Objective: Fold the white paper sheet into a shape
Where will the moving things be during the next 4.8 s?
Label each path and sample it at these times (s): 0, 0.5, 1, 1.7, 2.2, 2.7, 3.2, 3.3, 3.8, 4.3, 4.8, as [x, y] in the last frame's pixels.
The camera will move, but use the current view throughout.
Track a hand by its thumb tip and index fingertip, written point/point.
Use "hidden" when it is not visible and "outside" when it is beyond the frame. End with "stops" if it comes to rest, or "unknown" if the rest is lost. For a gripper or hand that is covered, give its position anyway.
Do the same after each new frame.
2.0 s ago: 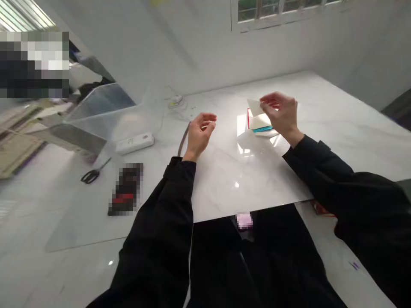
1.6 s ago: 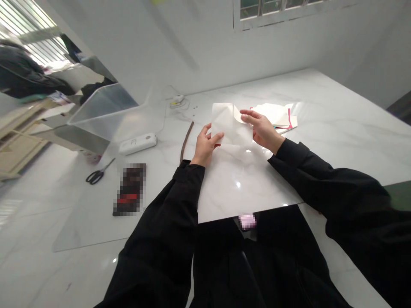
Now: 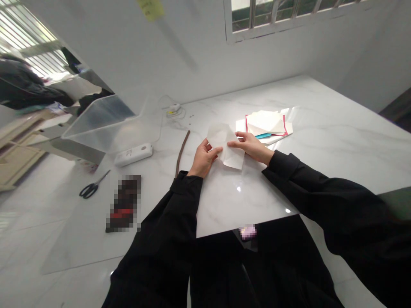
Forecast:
creased white paper sheet: [227, 145] [228, 148] [229, 143] [229, 148] [236, 139] [233, 135] [233, 135] [233, 135] [227, 129] [224, 133] [221, 132]
left hand: [225, 148]/[219, 137] [226, 151]/[220, 137] [226, 146]/[218, 136] [227, 148]/[220, 138] [230, 158]/[228, 139] [231, 151]/[225, 150] [229, 150]/[224, 149] [230, 152]/[224, 148] [224, 146]/[217, 148] [225, 145]/[219, 143] [220, 140]/[214, 142]
right hand: [227, 144]/[228, 139] [227, 145]/[226, 142] [229, 140]/[228, 138] [228, 144]/[226, 141] [235, 136]/[233, 135] [232, 139]/[233, 138] [234, 138]/[232, 137] [233, 137]/[233, 135] [232, 140]/[232, 140] [229, 144]/[235, 137] [227, 146]/[231, 141]

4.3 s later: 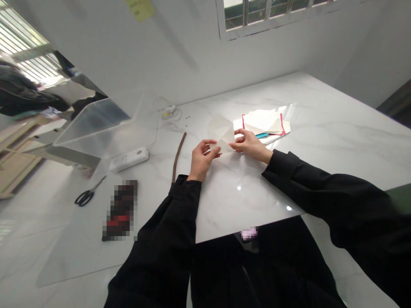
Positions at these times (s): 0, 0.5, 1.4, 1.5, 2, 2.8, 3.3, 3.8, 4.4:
creased white paper sheet: [221, 134] [218, 134] [217, 131] [217, 130] [217, 126] [217, 136] [217, 134] [213, 133] [212, 135]
left hand: [222, 147]/[216, 145] [216, 143]/[211, 144] [215, 141]/[208, 148] [216, 142]/[209, 147] [217, 144]/[211, 143] [219, 146]/[215, 140] [220, 144]/[216, 141] [220, 146]/[214, 140] [221, 148]/[216, 141]
right hand: [226, 146]/[232, 138] [223, 148]/[227, 143] [227, 137]/[230, 142] [227, 138]/[230, 142] [228, 139]/[232, 134] [223, 149]/[224, 144] [223, 151]/[226, 145] [227, 148]/[227, 143] [228, 148]/[226, 141]

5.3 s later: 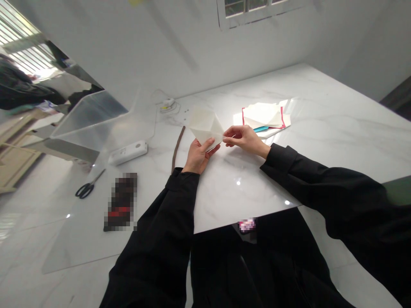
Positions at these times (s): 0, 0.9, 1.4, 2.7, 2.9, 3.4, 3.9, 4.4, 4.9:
creased white paper sheet: [205, 126] [210, 125] [214, 127] [218, 118] [218, 119] [216, 122] [221, 131] [223, 139] [225, 147]
left hand: [216, 138]/[213, 133] [218, 139]/[213, 133] [219, 140]/[214, 135] [214, 135]/[208, 140] [214, 136]/[209, 141] [215, 137]/[211, 137] [220, 141]/[217, 137] [218, 140]/[211, 131] [216, 141]/[213, 140]
right hand: [222, 140]/[224, 139] [222, 138]/[227, 129] [221, 141]/[224, 140] [225, 140]/[227, 136] [225, 139]/[228, 137] [224, 142]/[227, 140] [222, 142]/[224, 142] [223, 145]/[223, 144] [223, 147]/[223, 147]

